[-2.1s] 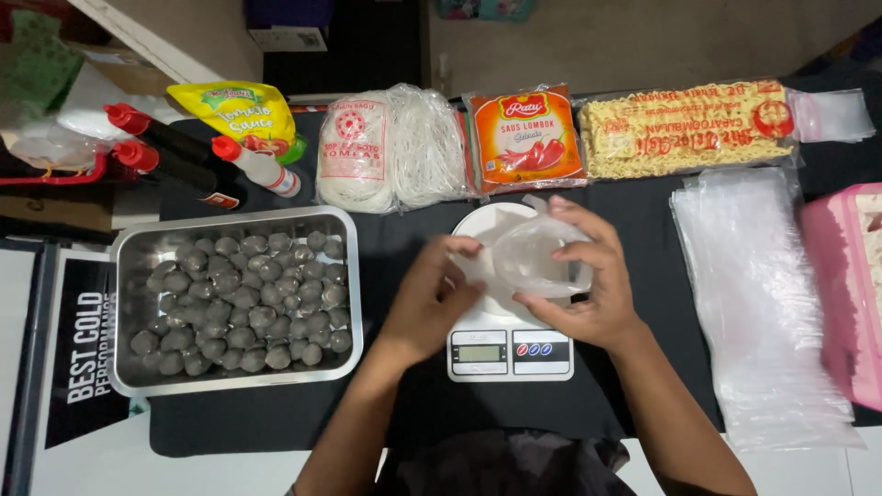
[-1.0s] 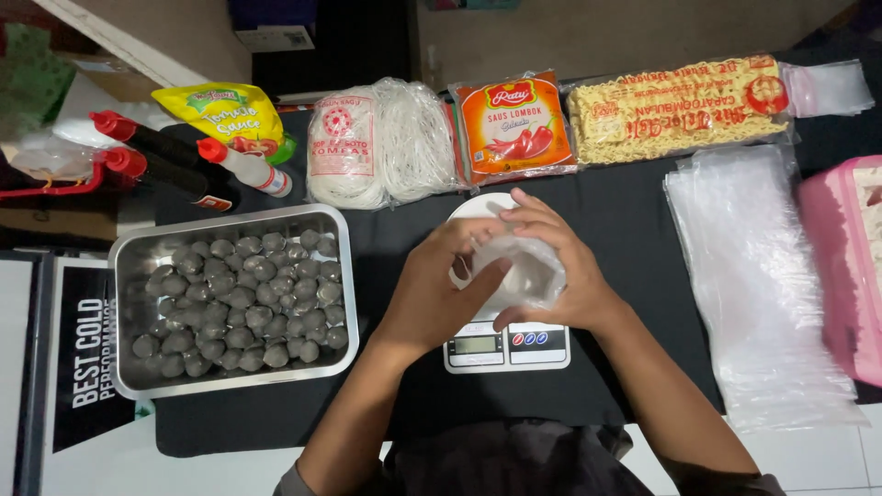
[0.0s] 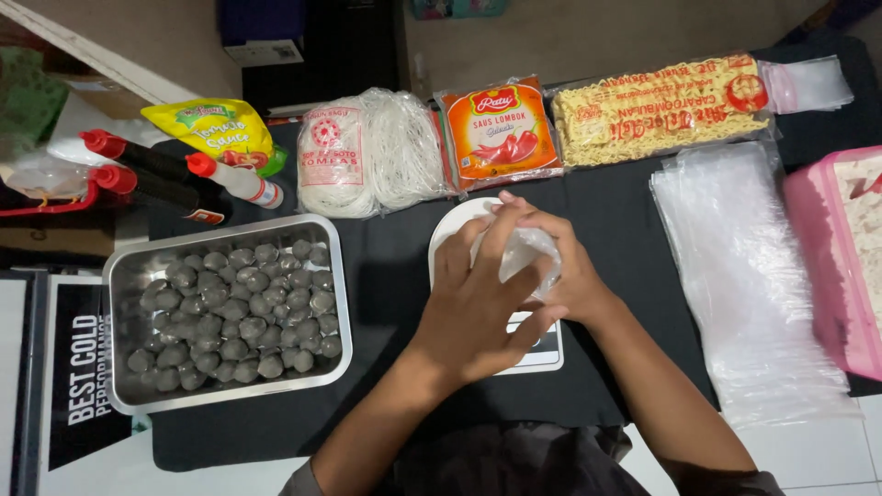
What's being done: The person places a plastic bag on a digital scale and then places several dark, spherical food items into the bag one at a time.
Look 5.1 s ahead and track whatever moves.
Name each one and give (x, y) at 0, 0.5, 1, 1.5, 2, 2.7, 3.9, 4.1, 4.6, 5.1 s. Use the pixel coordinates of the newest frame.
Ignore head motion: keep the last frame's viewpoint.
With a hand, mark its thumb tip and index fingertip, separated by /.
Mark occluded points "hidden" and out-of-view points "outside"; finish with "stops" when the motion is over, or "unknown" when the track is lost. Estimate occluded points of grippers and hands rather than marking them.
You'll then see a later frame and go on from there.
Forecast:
clear plastic bag: (526, 258) (518, 257) (517, 261) (511, 261) (508, 266) (508, 255) (504, 254) (508, 253) (502, 254) (499, 253)
left hand: (563, 310)/(549, 263) (517, 282)/(501, 248) (527, 301)/(494, 280) (538, 320)/(527, 277) (494, 269)/(481, 244) (488, 265)/(478, 231) (495, 275)/(487, 229) (417, 264)/(414, 230) (320, 310)/(314, 289) (332, 286)/(301, 272)
right hand: (505, 301)/(522, 224) (500, 300)/(522, 230) (489, 303)/(514, 225) (495, 317)/(509, 233) (488, 321)/(504, 228) (478, 294)/(517, 220) (481, 298)/(514, 220) (483, 294)/(517, 218) (479, 291)/(517, 220) (475, 290)/(503, 223)

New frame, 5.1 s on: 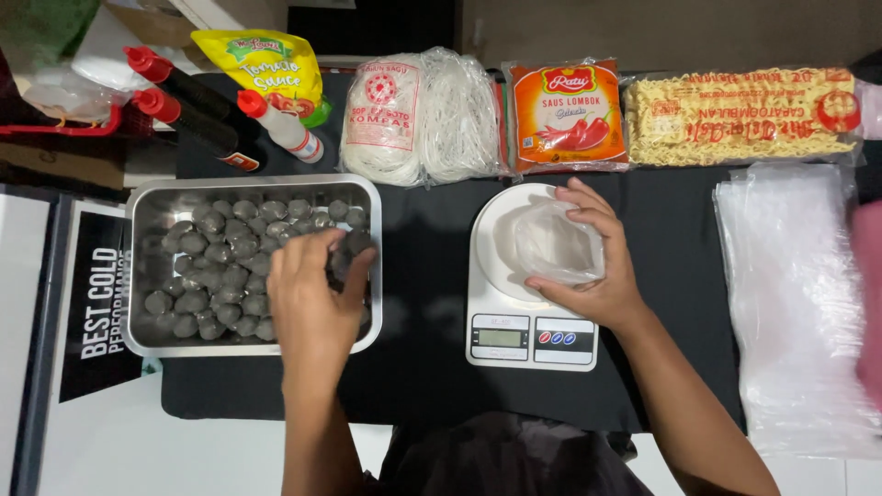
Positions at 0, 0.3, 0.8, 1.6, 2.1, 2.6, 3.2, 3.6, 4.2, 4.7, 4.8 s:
dark round meatball: (357, 245) (518, 250) (534, 239) (549, 256) (544, 251) stops
left hand: (374, 255)/(343, 236) (517, 272)/(508, 229) (538, 262)/(530, 220) (555, 274)/(543, 237) (541, 266)/(537, 227) (531, 273)/(541, 269) (536, 277)/(549, 278) (537, 276)/(548, 273) (534, 280)/(548, 261) (526, 272)/(531, 231) (486, 246)/(492, 210)
right hand: (523, 280)/(569, 214) (521, 287)/(577, 210) (512, 272)/(563, 206) (516, 295)/(555, 212) (515, 286)/(543, 224) (514, 279)/(546, 204) stops

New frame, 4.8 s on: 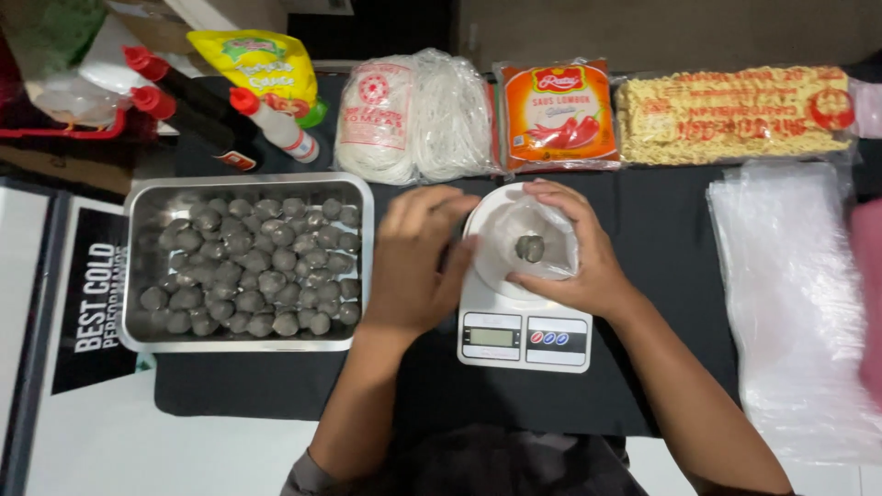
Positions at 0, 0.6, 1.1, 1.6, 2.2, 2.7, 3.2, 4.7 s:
dark round meatball: (340, 262) (428, 256) (528, 250) (533, 242) (532, 254) (532, 254) (532, 254) hidden
left hand: (472, 239)/(478, 204) (344, 271)/(333, 251) (530, 268)/(529, 238) (533, 254)/(528, 234) (532, 265)/(527, 234) (540, 277)/(533, 241) (510, 260)/(525, 225) (326, 244)/(305, 229)
right hand: (506, 277)/(538, 199) (506, 274)/(544, 198) (509, 281)/(535, 204) (507, 283)/(541, 218) (504, 280)/(536, 226) (506, 289)/(539, 225) (510, 281)/(548, 204) (502, 281)/(546, 210)

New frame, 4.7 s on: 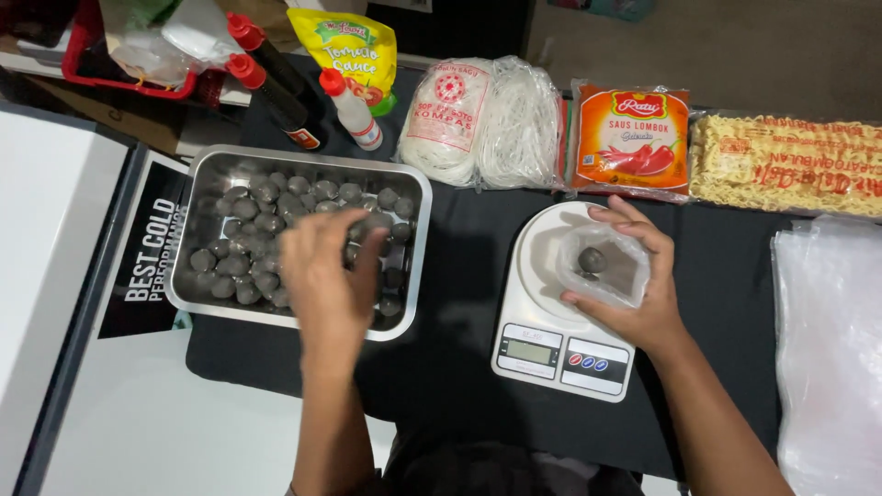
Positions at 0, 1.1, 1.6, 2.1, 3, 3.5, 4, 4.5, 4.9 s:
dark round meatball: (376, 225) (602, 260) (608, 267) stops
left hand: (384, 233)/(367, 215) (596, 273)/(594, 258) (594, 274)/(592, 257) (606, 304)/(604, 267) (569, 298)/(589, 304) (591, 313)/(613, 293) (581, 279)/(602, 238) (587, 291)/(608, 240) (519, 262)/(532, 229)
right hand: (554, 297)/(614, 232) (552, 304)/(599, 238) (554, 292)/(596, 237) (557, 304)/(598, 240) (553, 298)/(610, 243) (560, 300)/(619, 230) (551, 302)/(607, 228) (553, 302)/(607, 224) (563, 310)/(621, 233)

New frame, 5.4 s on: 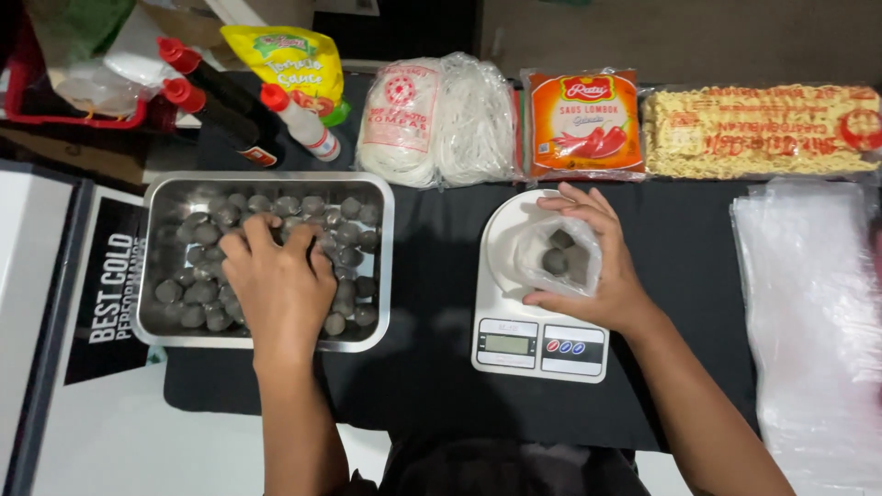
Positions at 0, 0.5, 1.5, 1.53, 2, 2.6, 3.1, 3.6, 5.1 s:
clear plastic bag: (561, 256) (567, 257) (579, 255) (580, 254) (572, 247) (576, 248) (574, 243) (567, 254) (564, 254)
left hand: (315, 251)/(313, 238) (331, 232)/(313, 234) (569, 268)/(580, 247) (564, 265)/(574, 245) (528, 268)/(555, 244) (533, 269)/(561, 253) (547, 280)/(566, 254) (565, 279)/(579, 240) (350, 224)/(344, 205)
right hand: (518, 304)/(564, 217) (528, 300)/(566, 221) (534, 302)/(561, 218) (535, 304)/(562, 219) (542, 308)/(578, 212) (534, 297)/(589, 208) (542, 282)/(595, 204) (532, 283)/(566, 222) (530, 287)/(575, 229)

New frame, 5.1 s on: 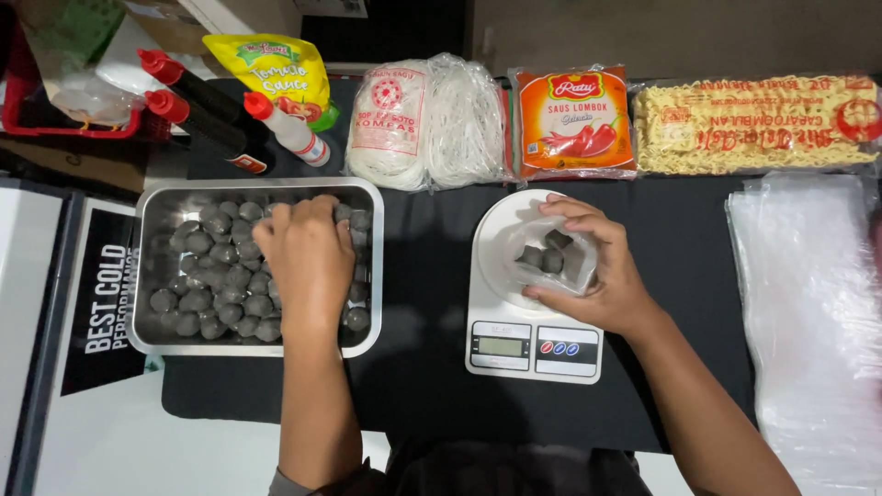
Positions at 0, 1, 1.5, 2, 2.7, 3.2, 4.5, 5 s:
dark round meatball: hidden hidden hidden hidden hidden hidden (454, 235) (520, 246)
left hand: (342, 229)/(335, 210) (541, 259)/(539, 233) (524, 245)/(511, 216) (522, 253)/(502, 222) (547, 281)/(536, 257) (529, 276)/(523, 250) (456, 252)/(440, 219) (522, 262)/(506, 244)
right hand: (522, 289)/(564, 231) (527, 284)/(584, 219) (518, 292)/(588, 230) (515, 293)/(537, 208) (522, 292)/(551, 208) (518, 295)/(556, 212) (515, 296)/(565, 224) (516, 298)/(551, 227)

